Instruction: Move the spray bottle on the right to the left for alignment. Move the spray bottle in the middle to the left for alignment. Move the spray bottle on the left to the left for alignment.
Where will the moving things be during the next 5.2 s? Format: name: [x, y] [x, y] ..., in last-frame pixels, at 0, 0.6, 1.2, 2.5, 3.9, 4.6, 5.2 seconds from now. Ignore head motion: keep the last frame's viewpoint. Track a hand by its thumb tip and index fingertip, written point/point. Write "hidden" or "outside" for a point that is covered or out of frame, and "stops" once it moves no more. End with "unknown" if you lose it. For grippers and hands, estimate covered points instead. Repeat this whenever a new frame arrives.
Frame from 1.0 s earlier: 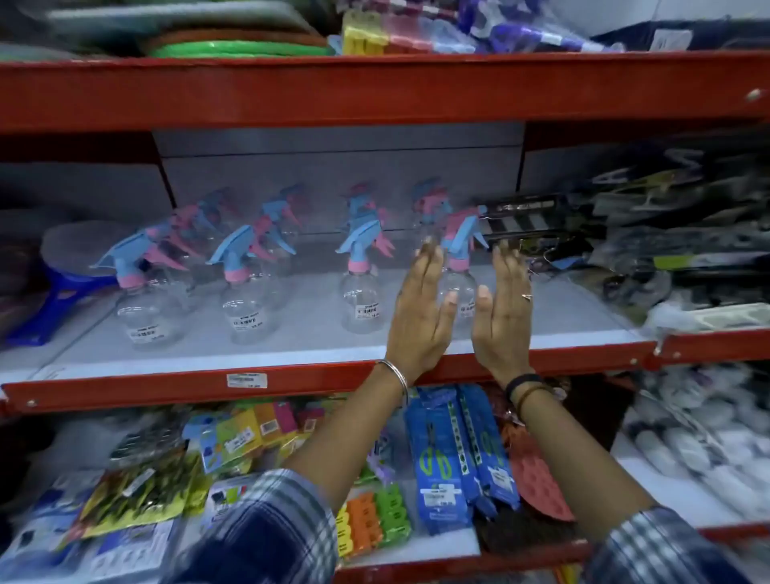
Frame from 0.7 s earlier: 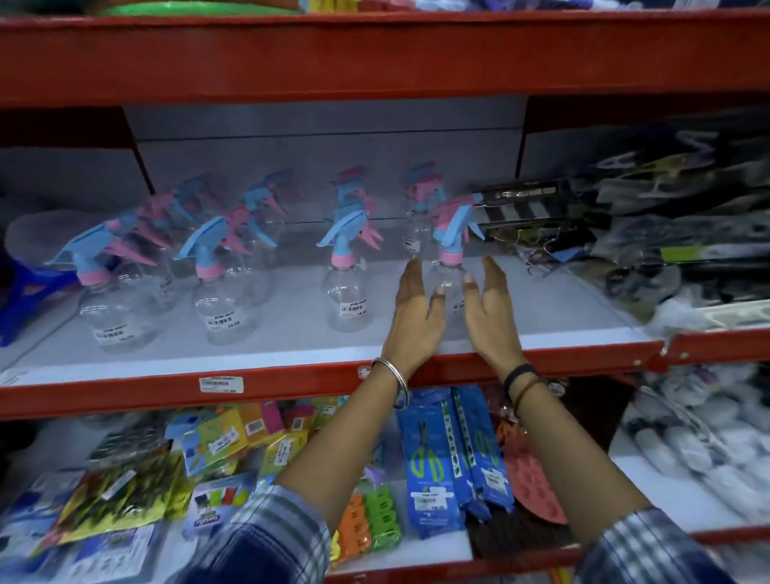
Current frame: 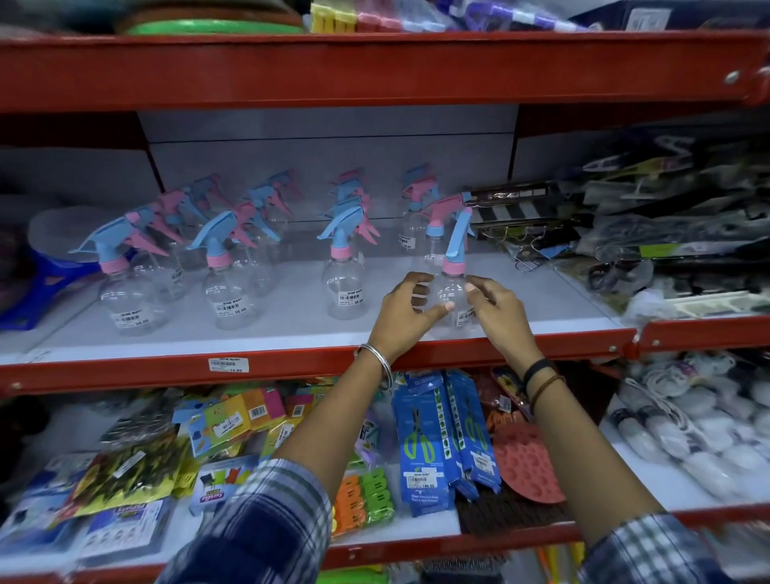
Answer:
clear spray bottle with blue and pink trigger: [344, 269] [344, 269] [338, 271] [332, 294] stops
clear spray bottle with blue and pink trigger: [225, 277] [225, 277] [225, 277] [223, 275] [180, 302] stops
clear spray bottle with blue and pink trigger: [124, 282] [124, 282] [124, 282] [124, 282] [127, 282] [102, 304] [76, 306]
left hand: [454, 302]/[435, 278] [417, 294]/[403, 282] [327, 281]/[325, 260] [203, 276]/[199, 266] [97, 284]/[97, 272] [60, 314]/[74, 293] outside/[39, 321]
right hand: [468, 284]/[463, 278] [478, 291]/[476, 281] [343, 275]/[354, 263] [230, 292]/[242, 278] [106, 301]/[134, 290] [67, 321]/[114, 303] [68, 293]/[102, 302]

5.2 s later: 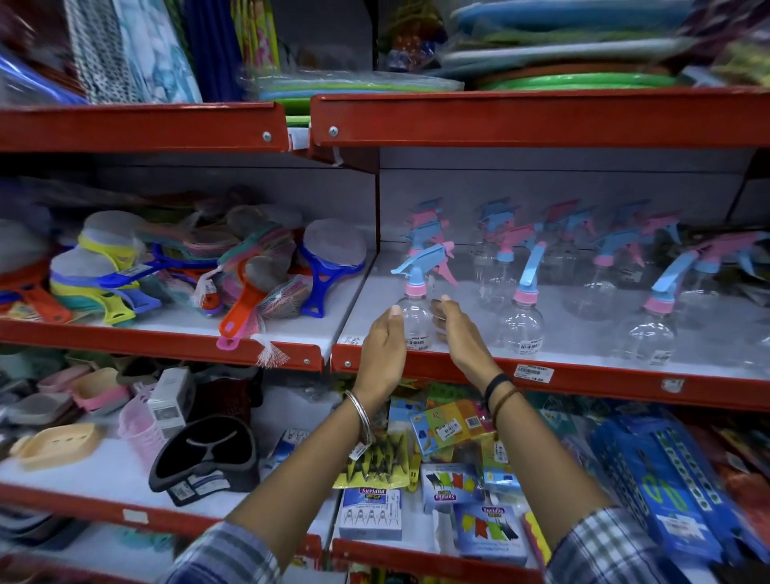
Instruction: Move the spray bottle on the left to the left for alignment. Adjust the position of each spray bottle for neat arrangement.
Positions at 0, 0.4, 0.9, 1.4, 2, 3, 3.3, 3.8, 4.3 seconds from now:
clear spray bottle with blue and pink trigger: [764, 347] [764, 347] [764, 347] [764, 347] [764, 347] [764, 347] [764, 347] [764, 347] outside
left hand: [399, 306]/[420, 312] [396, 298]/[415, 303] [474, 325]/[476, 308] [516, 310]/[515, 307] [510, 302]/[506, 303] [667, 318]/[638, 315] [661, 311]/[637, 311] outside/[745, 323] outside
right hand: [440, 292]/[425, 302] [439, 303]/[427, 305] [565, 321]/[537, 311] [567, 292]/[528, 308] [572, 310]/[543, 331] [738, 311]/[669, 316] [747, 318]/[677, 325] outside outside

